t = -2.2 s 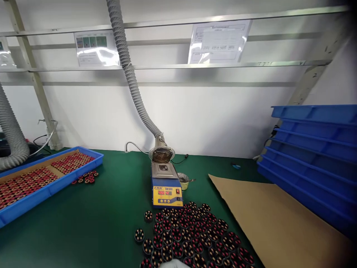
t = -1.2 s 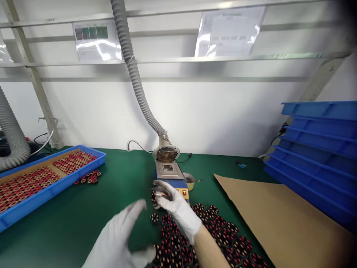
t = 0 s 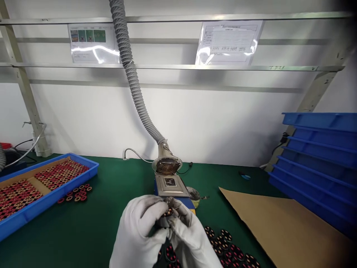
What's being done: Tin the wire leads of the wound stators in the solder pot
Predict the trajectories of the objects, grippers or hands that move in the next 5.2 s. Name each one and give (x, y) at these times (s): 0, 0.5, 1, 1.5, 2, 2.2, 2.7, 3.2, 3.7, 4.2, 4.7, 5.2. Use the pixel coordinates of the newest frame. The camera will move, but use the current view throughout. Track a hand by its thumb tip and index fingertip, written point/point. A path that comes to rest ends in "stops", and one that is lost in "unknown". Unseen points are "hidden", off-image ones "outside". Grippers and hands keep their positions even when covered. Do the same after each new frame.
wound stator with metal rim: (168, 212) (164, 217) (161, 222) (162, 220) (159, 217) (162, 215) (162, 218) (174, 219) (168, 224) (172, 216) (166, 218) (171, 205)
left hand: (158, 218)/(167, 206) (164, 231)/(171, 207) (165, 240)/(165, 211) (161, 237)/(165, 207) (151, 208)/(150, 197) (156, 211)/(157, 212) (146, 204)/(146, 205) (160, 225)/(165, 207) (148, 217)/(163, 210) (155, 215)/(166, 207) (140, 209)/(150, 203) (161, 217)/(156, 200)
right hand: (169, 217)/(167, 201) (168, 219)/(161, 202) (166, 219)/(158, 203) (169, 215)/(159, 205) (165, 220)/(159, 205) (161, 223)/(162, 206) (170, 222)/(160, 206) (182, 217)/(171, 213) (172, 225)/(161, 207) (181, 216)/(172, 211) (175, 219)/(164, 206) (183, 200)/(161, 199)

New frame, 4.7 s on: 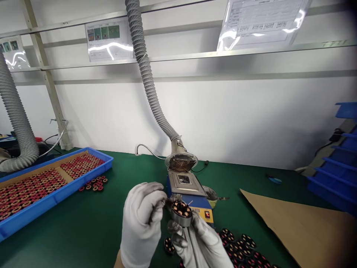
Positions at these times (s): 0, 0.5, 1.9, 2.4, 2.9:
wound stator with metal rim: (181, 213) (186, 201) (178, 210) (175, 216) (173, 219)
left hand: (155, 202)/(165, 196) (176, 212)/(172, 194) (178, 213)/(176, 206) (169, 213)/(167, 203) (176, 199)/(181, 195)
right hand: (192, 215)/(180, 202) (201, 197)/(177, 194) (186, 203)/(168, 205) (183, 213)/(173, 204) (172, 228)/(173, 224)

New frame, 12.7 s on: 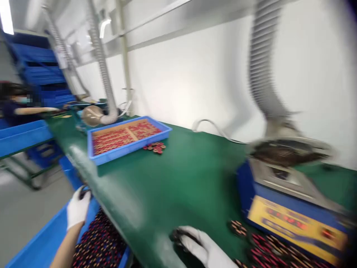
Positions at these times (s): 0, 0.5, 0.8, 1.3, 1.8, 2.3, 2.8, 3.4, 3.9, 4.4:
wound stator with metal rim: (238, 228) (256, 228) (263, 212) hidden hidden hidden outside hidden outside hidden
left hand: (91, 190)/(87, 187) (232, 230)/(248, 224) (244, 212)/(247, 211) outside (349, 218)/outside outside (331, 213)/outside (331, 229)/outside (332, 203)/(343, 187) (343, 210)/outside

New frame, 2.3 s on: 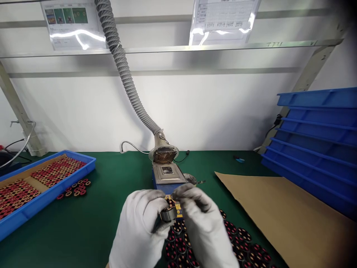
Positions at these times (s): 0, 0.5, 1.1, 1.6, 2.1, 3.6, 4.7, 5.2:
wound stator with metal rim: (168, 211) (161, 202) (157, 205) (150, 206) hidden (154, 211) (148, 214) (142, 218)
left hand: (163, 212)/(165, 206) (158, 210)/(161, 194) (158, 223)/(158, 195) (151, 206)/(152, 193) (155, 208)/(157, 201) (136, 201)/(136, 191) (149, 200)/(146, 194) (149, 201)/(146, 191)
right hand: (182, 198)/(186, 199) (164, 203)/(159, 188) (171, 199)/(159, 199) (161, 205)/(153, 194) (161, 204)/(151, 193) (171, 208)/(160, 200) (155, 219)/(160, 216) (152, 227)/(154, 223)

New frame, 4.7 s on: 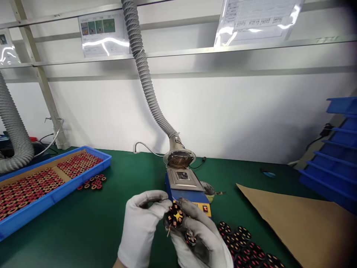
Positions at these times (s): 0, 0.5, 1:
left hand: (170, 203)/(167, 196) (170, 203)/(167, 193) (157, 194)/(160, 193)
right hand: (175, 223)/(183, 221) (172, 231)/(175, 226) (172, 229)/(175, 222)

